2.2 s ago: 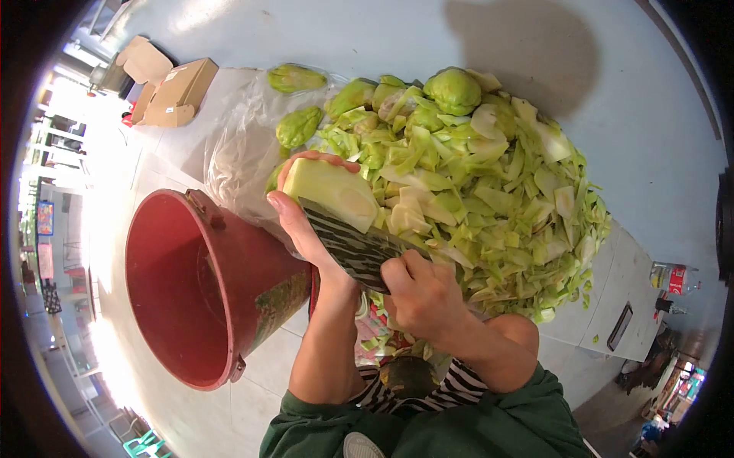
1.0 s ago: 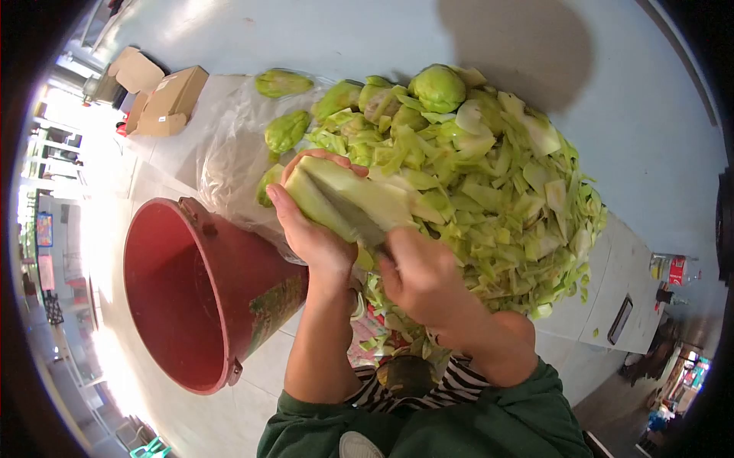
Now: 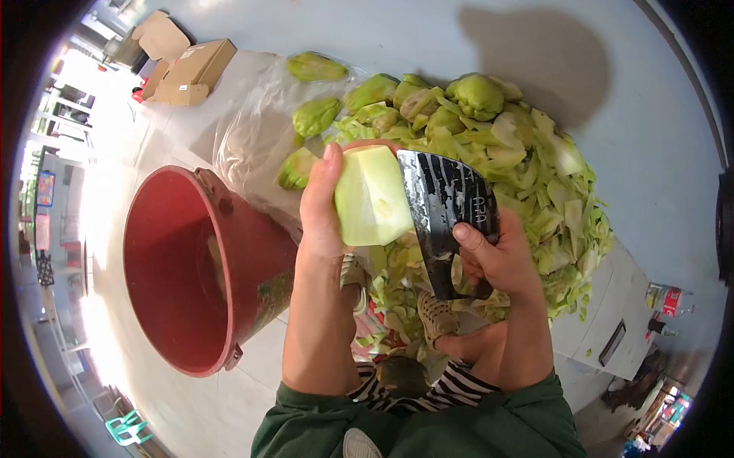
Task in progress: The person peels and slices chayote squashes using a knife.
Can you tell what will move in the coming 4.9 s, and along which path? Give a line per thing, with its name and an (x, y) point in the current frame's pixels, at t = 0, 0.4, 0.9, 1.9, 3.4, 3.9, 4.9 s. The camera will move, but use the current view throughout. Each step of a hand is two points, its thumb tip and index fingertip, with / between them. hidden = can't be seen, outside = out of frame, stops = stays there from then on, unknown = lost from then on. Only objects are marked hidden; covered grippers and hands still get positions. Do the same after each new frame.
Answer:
black patterned cleaver knife: (447, 204) (451, 195) (450, 201) (444, 199) (444, 187) (425, 198) (373, 224)
peeled pale chayote piece: (372, 196) (383, 203) (388, 204) (386, 201) (392, 183) (348, 174) (314, 177)
left hand: (319, 141)/(388, 147) (342, 144)/(401, 153) (356, 145)/(410, 156) (342, 148)/(401, 154) (397, 154)/(404, 156) (296, 158)/(335, 128) (252, 193)/(297, 134)
right hand: (453, 228)/(458, 231) (453, 223)/(458, 228) (454, 222)/(462, 231) (439, 227)/(450, 239) (442, 213)/(449, 230) (430, 216)/(444, 224) (402, 265)/(410, 252)

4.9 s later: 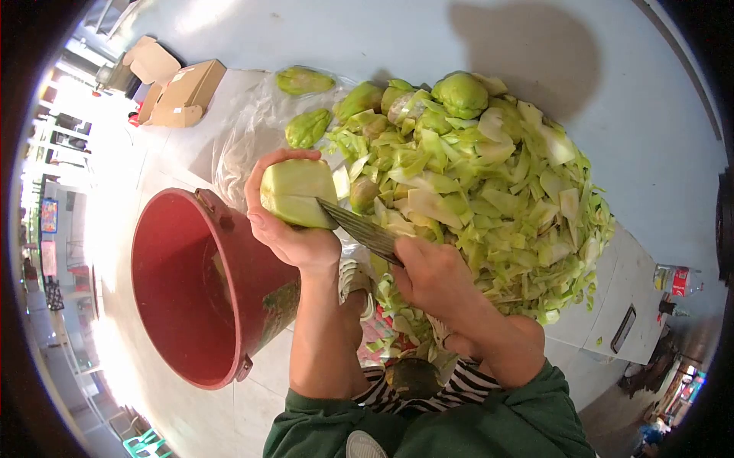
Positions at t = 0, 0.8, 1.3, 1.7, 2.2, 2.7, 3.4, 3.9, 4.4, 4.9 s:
black patterned cleaver knife: (365, 231) (422, 178) (439, 176) (479, 149) (476, 155) (487, 153) (459, 180) (448, 196) (446, 190) (438, 194)
peeled pale chayote piece: (299, 192) (332, 191) (386, 197) (398, 207) (394, 218) (409, 231) (349, 211) (346, 220) (352, 204) (346, 187)
left hand: (243, 212)/(281, 152) (262, 165)/(329, 139) (320, 151)/(393, 145) (349, 153)/(411, 161) (359, 152)/(409, 164) (400, 162)/(439, 187) (286, 160)/(361, 156) (275, 171)/(361, 169) (295, 154)/(366, 152) (300, 158)/(348, 146)
right hand: (397, 269)/(403, 255) (399, 231)/(431, 221) (415, 223)/(453, 211) (447, 189)/(473, 189) (437, 202)/(468, 184) (456, 189)/(482, 191) (429, 215)/(459, 219) (424, 226)/(450, 222) stops

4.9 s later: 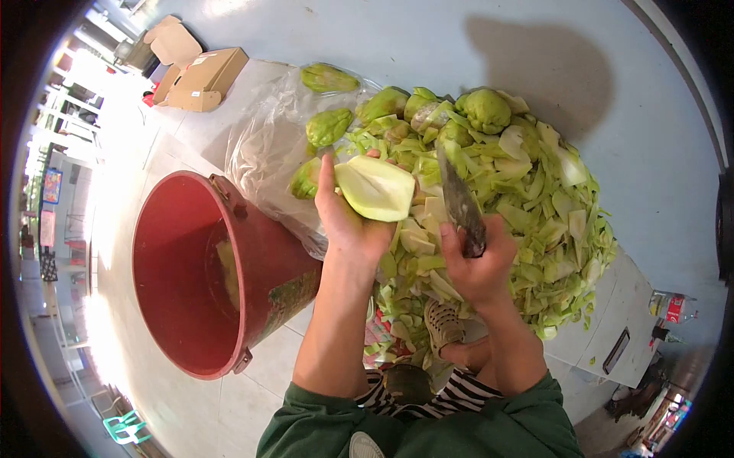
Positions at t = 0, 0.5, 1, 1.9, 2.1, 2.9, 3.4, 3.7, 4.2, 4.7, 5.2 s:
black patterned cleaver knife: (461, 204) (403, 238) (411, 213) (472, 184) (493, 184) (517, 178) (546, 173) (560, 171) (562, 175) (486, 199) (472, 196)
peeled pale chayote piece: (374, 188) (368, 185) (358, 188) (354, 185) (355, 177) hidden hidden hidden hidden hidden (214, 235)
green ridged chayote: (329, 126) (329, 126) (329, 126) (329, 126) (329, 126) (329, 126) (329, 126) (340, 121) (316, 114) (358, 180) (337, 170)
left hand: (331, 154)/(380, 147) (316, 164)/(362, 158) (310, 164)/(353, 153) (330, 140)/(357, 135) (315, 152)/(346, 144) (154, 240)/(168, 218) (319, 141)/(304, 129) (345, 140)/(332, 105) (285, 101)/(338, 96) (357, 198)/(365, 160) (332, 190)/(342, 149)
right hand: (441, 233)/(466, 230) (429, 267)/(433, 253) (433, 247)/(436, 242) (467, 209)/(479, 217) (486, 205)/(496, 216) (508, 201)/(511, 195) (537, 191)/(540, 194) (548, 191)/(549, 183) (553, 197)/(551, 187) (483, 220)/(499, 230) (470, 215)/(489, 229)

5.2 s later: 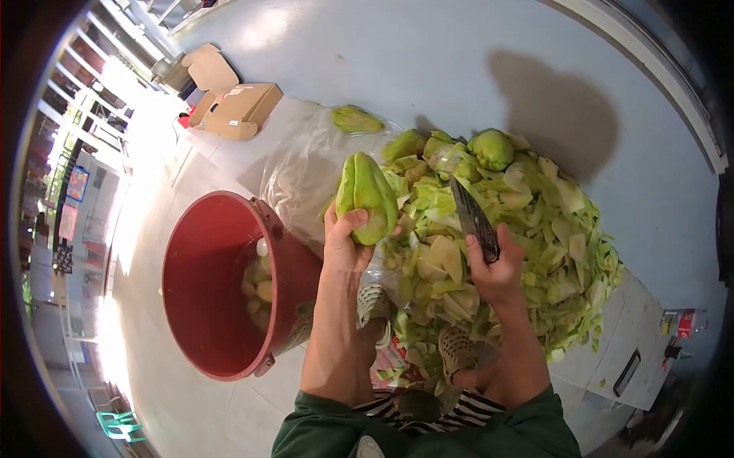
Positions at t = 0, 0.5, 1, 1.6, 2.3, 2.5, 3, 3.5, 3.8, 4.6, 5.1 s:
black patterned cleaver knife: (475, 221) (470, 222) (421, 257) (426, 245) (420, 249) (456, 215) (431, 244) (412, 262) (413, 261) (430, 247) (414, 249)
green ridged chayote: (367, 198) (363, 192) (375, 200) (397, 199) (390, 200) (386, 206) (386, 203) (389, 205) (393, 203) (404, 202) (412, 212)
left hand: (364, 212)/(372, 182) (334, 189)/(365, 176) (338, 194)/(385, 189) (375, 200)/(403, 187) (364, 195)/(395, 188) (356, 194)/(391, 185) (353, 193)/(385, 182) (354, 197)/(395, 194) (359, 194)/(393, 193) (374, 202)/(393, 196) (389, 203)/(416, 194)
right hand: (473, 237)/(489, 249) (469, 239)/(486, 248) (446, 282)/(447, 269) (448, 270)/(452, 262) (441, 269)/(446, 267) (469, 248)/(475, 239) (454, 272)/(460, 262) (439, 281)/(441, 272) (440, 280)/(446, 274) (447, 273)/(451, 268) (439, 272)/(445, 268)

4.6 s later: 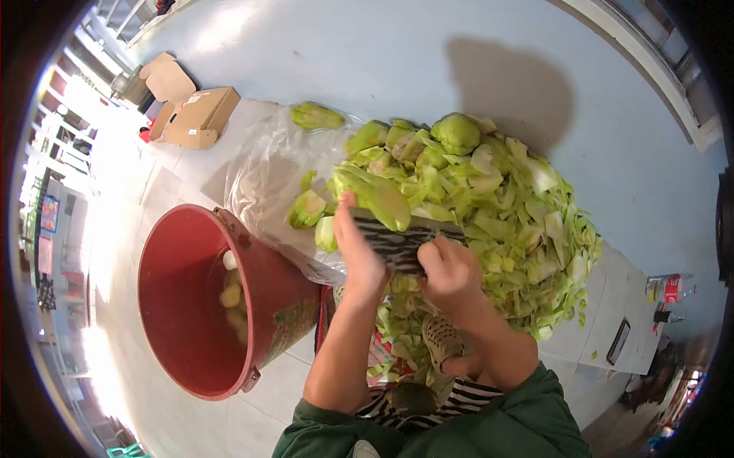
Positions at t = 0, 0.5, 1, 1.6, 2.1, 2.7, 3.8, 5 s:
black patterned cleaver knife: (401, 242) (384, 245) (441, 185) (388, 260) (392, 255) (395, 242) (377, 263) (412, 233)
green ridged chayote: (369, 197) (379, 206) (352, 207) (361, 201) (364, 200) (363, 198) (339, 207) (337, 213)
left hand: (338, 200)/(357, 192) (354, 200)/(381, 188) (309, 199)/(351, 185) (327, 194)/(354, 183) (321, 197)/(358, 184) (327, 195)/(361, 184) (307, 200)/(339, 180) (298, 195)/(340, 186)
right hand: (422, 267)/(426, 261) (414, 267)/(419, 262) (453, 227)/(461, 212) (418, 277)/(424, 270) (418, 280)/(426, 273) (416, 259)/(421, 260) (415, 274)/(415, 267) (431, 264)/(433, 251)

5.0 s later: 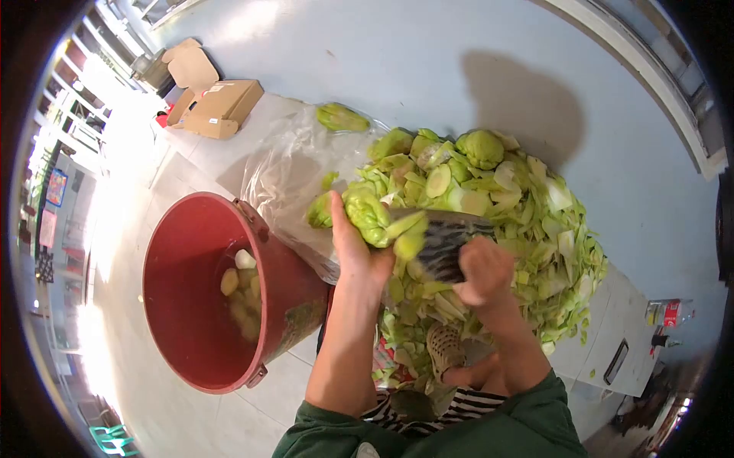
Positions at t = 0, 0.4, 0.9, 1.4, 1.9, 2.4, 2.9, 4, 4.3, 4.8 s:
black patterned cleaver knife: (442, 240) (397, 275) (434, 210) (458, 219) (462, 205) (417, 263) (428, 264) (456, 201) (421, 248) (447, 234)
green ridged chayote: (368, 215) (391, 218) (390, 217) (403, 209) (417, 225) (405, 208) (407, 213) (394, 227) (395, 211) (396, 229)
left hand: (331, 193)/(373, 188) (364, 193)/(397, 187) (364, 195)/(388, 194) (425, 233)/(401, 191) (434, 247)/(417, 195) (384, 188)/(416, 200) (374, 198)/(387, 194) (366, 205)/(410, 197) (360, 200)/(386, 189) (361, 207)/(401, 192)
right hand: (457, 271)/(461, 259) (428, 285)/(430, 285) (453, 243)/(454, 237) (474, 236)/(490, 241) (480, 230)/(489, 224) (453, 275)/(459, 271) (460, 277)/(470, 277) (470, 242)/(475, 235) (453, 271)/(459, 266) (462, 260)/(468, 258)

